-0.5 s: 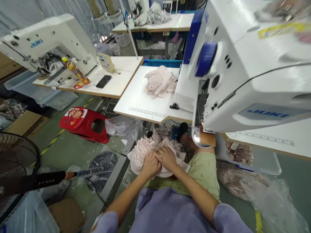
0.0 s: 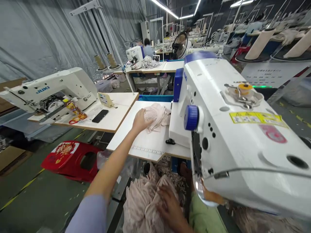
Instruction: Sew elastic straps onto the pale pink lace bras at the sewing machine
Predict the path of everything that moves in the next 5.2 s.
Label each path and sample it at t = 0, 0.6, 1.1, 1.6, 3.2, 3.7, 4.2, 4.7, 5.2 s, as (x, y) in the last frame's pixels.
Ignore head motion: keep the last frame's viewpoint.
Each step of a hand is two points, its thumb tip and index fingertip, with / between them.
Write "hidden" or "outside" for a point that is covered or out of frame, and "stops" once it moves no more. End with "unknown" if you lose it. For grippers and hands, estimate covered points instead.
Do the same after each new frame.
bundle of pale pink lace bras: (148, 204) (155, 215) (155, 215) (155, 215) hidden hidden hidden hidden hidden
stack of pale pink lace bras: (156, 116) (149, 148) (149, 154) (139, 211) (154, 223) (176, 229) stops
left hand: (152, 120)/(146, 109) (150, 135)/(149, 134) (139, 141)/(139, 141) (106, 186)/(115, 178) (154, 216)/(156, 205) (164, 232)/(162, 215) unknown
right hand: (157, 204)/(155, 194) (157, 159)/(161, 145) (140, 184)/(147, 171) (138, 202)/(138, 184) outside/(158, 210) outside/(156, 213) outside (246, 133)/(246, 132) (289, 172)/(277, 171)

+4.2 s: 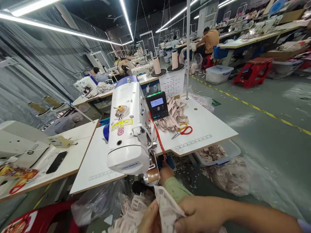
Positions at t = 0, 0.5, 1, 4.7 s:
single pale pink lace bra: (168, 210) (184, 206) (173, 203) (160, 194)
right hand: outside (169, 122)/(171, 121) (172, 140)/(174, 141) unknown

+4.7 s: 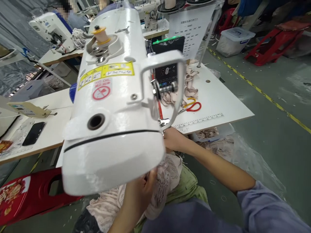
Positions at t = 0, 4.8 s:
single pale pink lace bra: (165, 181) (191, 190)
left hand: (153, 166)/(159, 161) (189, 204)/(185, 216)

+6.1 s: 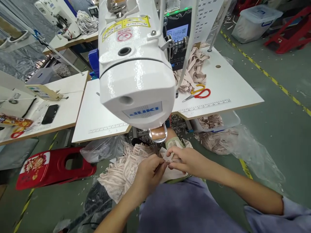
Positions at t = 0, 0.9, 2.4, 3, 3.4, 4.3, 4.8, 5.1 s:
single pale pink lace bra: (174, 165) (174, 158) (171, 161) (169, 159) (170, 159) (165, 148) (163, 149) (169, 145)
pale pink elastic strap: (169, 157) (162, 162) (166, 150) (171, 152) (169, 148) hidden hidden hidden
left hand: (165, 162)/(166, 168) (159, 162)/(165, 164) (161, 159)/(166, 158) (163, 152)/(166, 150) (161, 146)/(161, 153) (151, 144)/(157, 135) (151, 141)/(158, 136) (154, 141)/(159, 134)
right hand: (170, 165)/(169, 161) (167, 172)/(165, 176) (168, 147)/(172, 155) (169, 153)/(168, 158) (166, 145)/(165, 149) (162, 132)/(162, 134) (166, 137)/(165, 125) (167, 130)/(159, 124)

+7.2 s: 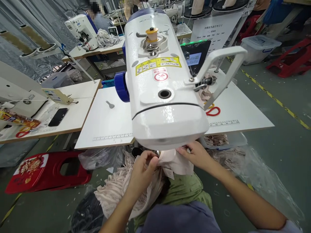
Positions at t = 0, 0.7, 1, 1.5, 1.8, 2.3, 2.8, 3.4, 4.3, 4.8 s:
single pale pink lace bra: (173, 163) (148, 189) (161, 185) (162, 185) (172, 182) (179, 182) (182, 182) (175, 186) (169, 185) (169, 180)
pale pink elastic strap: hidden hidden (162, 169) hidden hidden hidden hidden (167, 186) hidden hidden
red and yellow scissors: (212, 111) (212, 111) (212, 111) (212, 111) (212, 111) (212, 111) (212, 121) (193, 187) (177, 185) (192, 178)
left hand: (158, 158)/(158, 159) (143, 174)/(139, 181) (153, 167)/(157, 173) (156, 171)/(162, 173) (161, 167)/(164, 176) (165, 165)/(162, 175) (169, 169)/(167, 174) (166, 168)/(167, 173) (163, 167)/(163, 175) (155, 165)/(158, 167)
right hand: (176, 149)/(174, 146) (151, 164)/(152, 162) (157, 175)/(157, 175) (160, 169)/(157, 165) (167, 170)/(162, 166) (196, 132)/(189, 131) (211, 122)/(209, 119) (198, 193)/(191, 181) (182, 188)/(176, 177) (196, 177)/(189, 170)

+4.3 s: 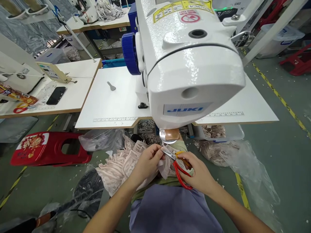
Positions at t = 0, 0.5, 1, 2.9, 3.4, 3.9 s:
single pale pink lace bra: (169, 164) (170, 160) (174, 161) (183, 151) (176, 150) (174, 151)
red and yellow scissors: (178, 164) (193, 160) (214, 107) hidden hidden hidden
left hand: (165, 148)/(164, 156) (156, 146)/(159, 149) (156, 149)/(159, 149) (167, 137)/(167, 135) (160, 136)/(163, 136) (162, 136)/(166, 135)
right hand: (181, 169)/(176, 159) (195, 161)/(188, 154) (204, 118)/(201, 116) unknown

